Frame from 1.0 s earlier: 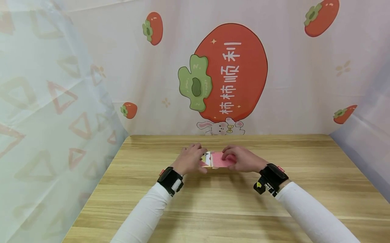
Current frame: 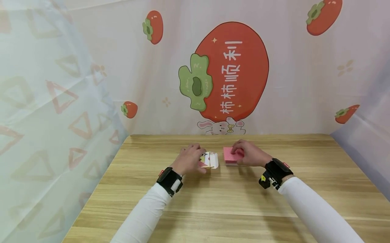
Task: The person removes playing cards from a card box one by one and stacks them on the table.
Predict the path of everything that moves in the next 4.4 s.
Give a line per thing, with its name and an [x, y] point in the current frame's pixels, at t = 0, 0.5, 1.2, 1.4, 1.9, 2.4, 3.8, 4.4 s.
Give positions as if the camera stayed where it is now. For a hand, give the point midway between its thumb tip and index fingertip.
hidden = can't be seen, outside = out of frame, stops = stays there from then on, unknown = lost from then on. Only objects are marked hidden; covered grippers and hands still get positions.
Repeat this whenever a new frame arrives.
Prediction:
right hand: [232, 159] [233, 160] [231, 161] [231, 161] [232, 162] [231, 162] [219, 155] [212, 164]

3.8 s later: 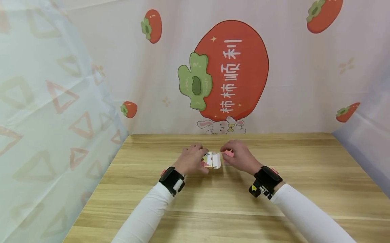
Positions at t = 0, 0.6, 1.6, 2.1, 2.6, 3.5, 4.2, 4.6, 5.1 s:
right hand: [219, 155] [212, 164] [214, 165] [220, 163] [224, 162] [217, 166] [217, 167] [218, 167] [221, 167]

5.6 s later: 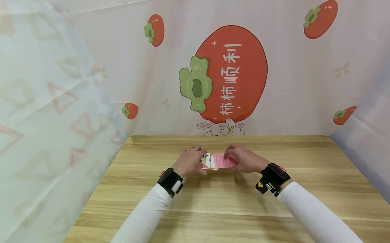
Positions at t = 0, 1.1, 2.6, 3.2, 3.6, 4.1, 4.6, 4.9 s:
pink-backed playing card: [225, 160] [231, 153] [231, 152] [231, 153] [230, 153] [231, 154] [232, 154] [237, 155]
right hand: [225, 166] [232, 160] [232, 161] [232, 162] [233, 162] [232, 162] [230, 160] [225, 159]

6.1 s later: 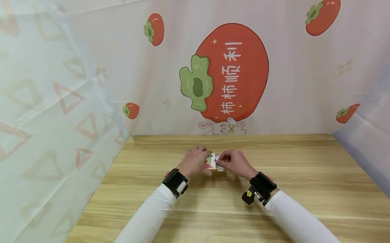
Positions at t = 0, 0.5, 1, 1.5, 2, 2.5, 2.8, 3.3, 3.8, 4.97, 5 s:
pink-backed playing card: hidden hidden [217, 160] [218, 161] [221, 161] [221, 161] [221, 161] [220, 161] [221, 162] [225, 160] [225, 160]
right hand: [215, 164] [215, 165] [215, 166] [219, 164] [223, 162] [217, 161] [214, 163] [215, 164] [216, 167] [223, 166] [223, 166]

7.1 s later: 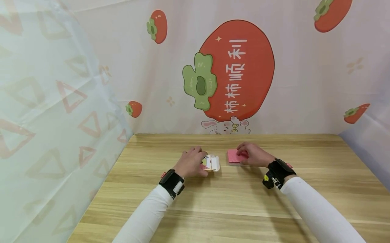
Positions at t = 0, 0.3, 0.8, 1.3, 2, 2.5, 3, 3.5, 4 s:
pink-backed playing card: [237, 155] [236, 156] [235, 156] [236, 157] [236, 157] [236, 158] [248, 158] stops
right hand: [236, 160] [235, 161] [235, 161] [236, 161] [236, 162] [234, 162] [225, 158] [218, 163] [217, 163]

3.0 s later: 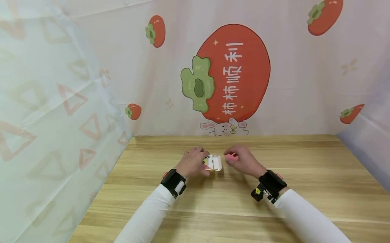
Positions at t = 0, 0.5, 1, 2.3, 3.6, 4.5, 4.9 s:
right hand: [223, 159] [216, 164] [215, 164] [220, 166] [215, 164] [216, 167] [216, 167]

